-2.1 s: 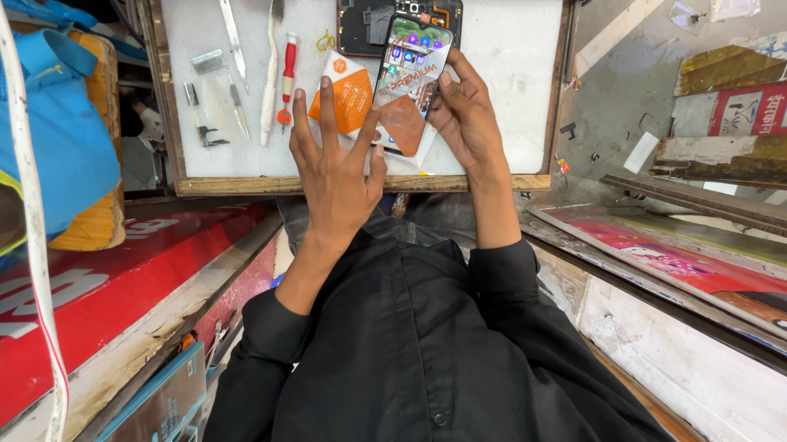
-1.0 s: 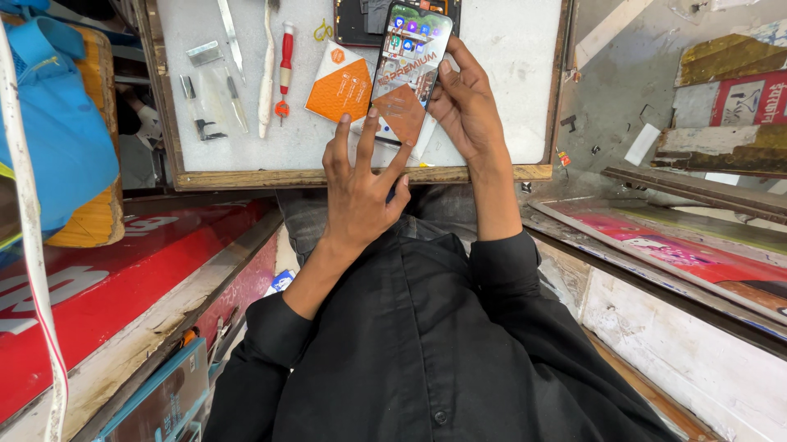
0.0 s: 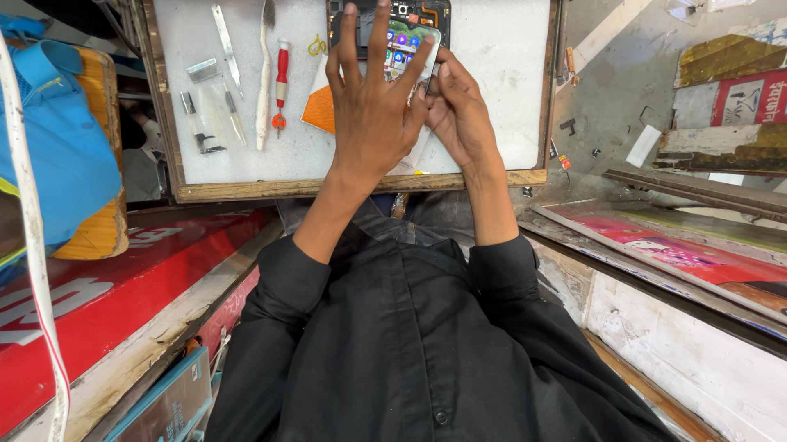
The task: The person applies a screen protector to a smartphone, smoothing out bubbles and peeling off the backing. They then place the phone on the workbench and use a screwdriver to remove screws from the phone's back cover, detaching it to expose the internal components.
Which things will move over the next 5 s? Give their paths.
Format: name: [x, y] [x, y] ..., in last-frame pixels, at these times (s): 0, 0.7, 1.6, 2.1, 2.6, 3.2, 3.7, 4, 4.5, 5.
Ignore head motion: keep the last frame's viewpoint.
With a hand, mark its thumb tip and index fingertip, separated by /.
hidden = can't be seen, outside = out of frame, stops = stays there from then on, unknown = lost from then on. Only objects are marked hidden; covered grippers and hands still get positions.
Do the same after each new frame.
smartphone with open back: [407, 81] [400, 86] [388, 105] [389, 106] [387, 113] stops
left hand: [417, 89]/[428, 45] [390, 150]/[383, 131] [402, 176]/[408, 143] [398, 193]/[414, 168] [376, 175]/[389, 154] [371, 127]/[367, 83] [398, 159]/[399, 130] [375, 126]/[374, 84] [379, 122]/[376, 72] [395, 126]/[397, 79]
right hand: [444, 59]/[420, 43] [437, 72]/[422, 46] [414, 74]/[397, 57] [413, 77]/[395, 62] [411, 80]/[391, 65] [405, 78]/[385, 65] [410, 79]/[390, 63] [411, 82]/[391, 68] [409, 76]/[392, 62] [410, 78]/[390, 61]

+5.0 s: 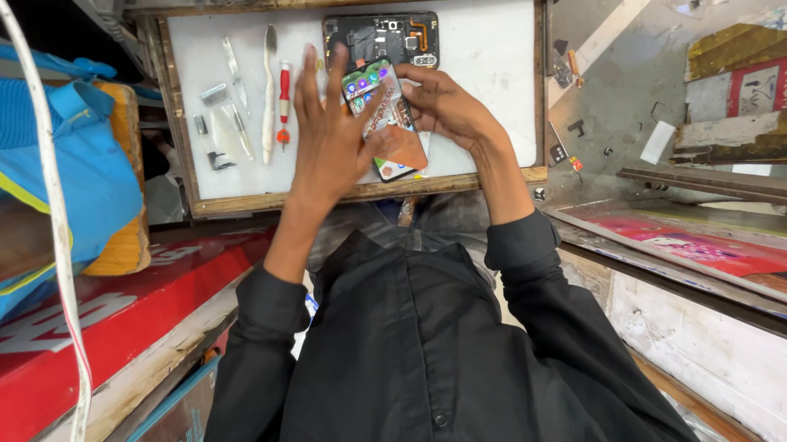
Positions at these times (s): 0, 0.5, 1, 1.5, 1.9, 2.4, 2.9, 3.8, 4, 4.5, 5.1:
left hand: [392, 130]/[390, 86] [390, 105]/[387, 58] [410, 185]/[418, 149] [402, 199]/[407, 172] [377, 184]/[379, 157] [401, 185]/[402, 158] [404, 189]/[408, 162] [379, 191]/[381, 175] [374, 189]/[375, 168] [392, 193]/[399, 172] [393, 189]/[397, 166]

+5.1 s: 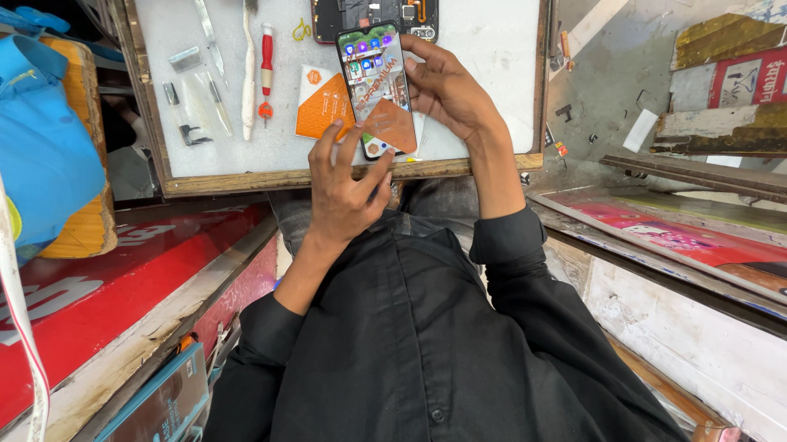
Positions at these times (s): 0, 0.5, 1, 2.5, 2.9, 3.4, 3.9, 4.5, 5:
smartphone with open back: [376, 91] [380, 71] [376, 80] [368, 77] [371, 88] [379, 86] [383, 101] [382, 106] [375, 102]
left hand: [386, 175]/[391, 151] [416, 108]/[340, 47] [392, 115]/[358, 45] [395, 126]/[340, 46] [363, 109]/[329, 55] [354, 116]/[360, 91] [388, 139]/[399, 116] [380, 147]/[374, 79] [371, 143]/[357, 71]
right hand: [407, 62]/[389, 42] [418, 59]/[403, 50] [401, 89]/[395, 81] [400, 104]/[397, 98] [409, 93]/[403, 86] [413, 134]/[431, 62] [425, 136]/[448, 43] [424, 141]/[422, 57] unknown

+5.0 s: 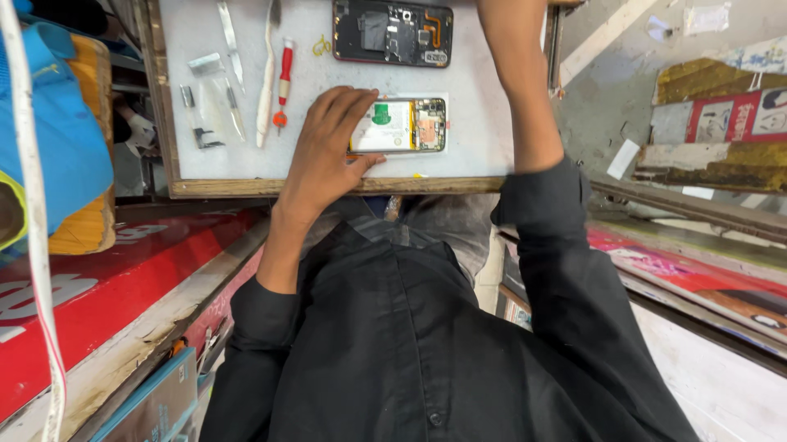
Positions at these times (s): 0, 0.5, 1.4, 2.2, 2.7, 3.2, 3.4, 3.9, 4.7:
left hand: [381, 164]/[374, 96] [379, 137]/[369, 93] [406, 111]/[408, 101] [423, 119]/[439, 107] [429, 115]/[439, 106] [433, 128]/[440, 109] [432, 122]/[440, 107] [420, 107]/[428, 100] [427, 124]/[438, 107]

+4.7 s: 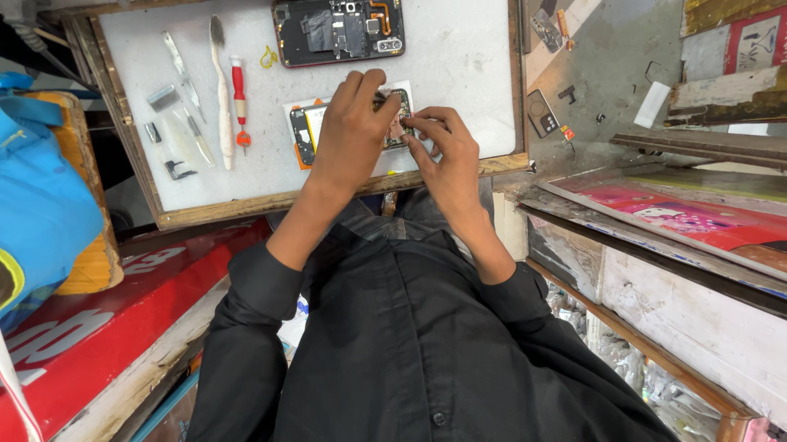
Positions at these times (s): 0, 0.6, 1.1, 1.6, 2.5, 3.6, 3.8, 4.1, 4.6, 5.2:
black motherboard cover plate: [337, 31] [337, 31] [337, 31] [337, 31] [337, 36] [322, 23] [317, 30] [319, 39] stops
left hand: [386, 121]/[392, 101] [386, 121]/[394, 104] [369, 65]/[363, 55] [360, 2]/outside [313, 38]/[299, 28] [297, 25]/[289, 17] [293, 35]/[284, 22] [305, 55]/[297, 38] [318, 71]/[303, 26] [328, 75]/[301, 18]
right hand: [404, 138]/[406, 117] [403, 141]/[405, 120] [404, 139]/[404, 120] [390, 152]/[410, 102] [394, 143]/[398, 86] [348, 12]/[349, 6] [348, 28]/[342, 17] [343, 51]/[336, 38] [343, 62]/[341, 53] [344, 63]/[340, 50]

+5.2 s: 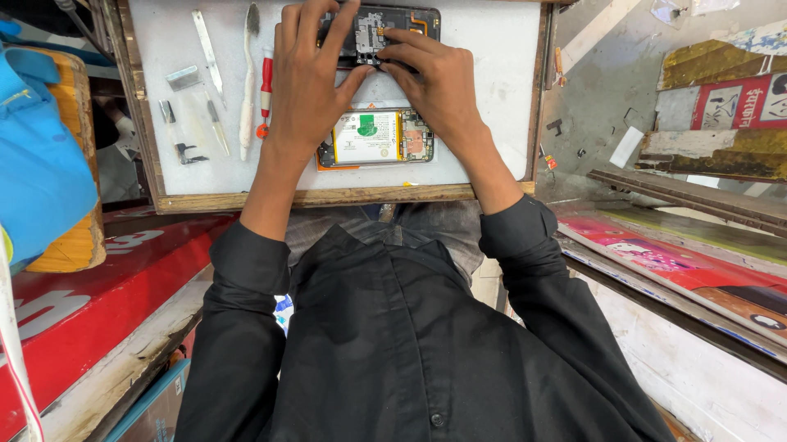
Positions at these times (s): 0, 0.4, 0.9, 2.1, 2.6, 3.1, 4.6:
black motherboard cover plate: [368, 37] [371, 35] [369, 33] [389, 75] [414, 130] [414, 131] [405, 130]
left hand: [366, 73]/[353, 13] [362, 75]/[361, 17] [355, 61]/[359, 46] [385, 112]/[379, 66] [410, 162]/[411, 122] [410, 166]/[411, 125] [268, 102]/[259, 80]
right hand: [383, 63]/[383, 50] [385, 61]/[387, 52] [381, 59]/[388, 39] [423, 85]/[419, 81] [466, 143]/[462, 139] [424, 151]/[437, 115] [421, 149]/[417, 106]

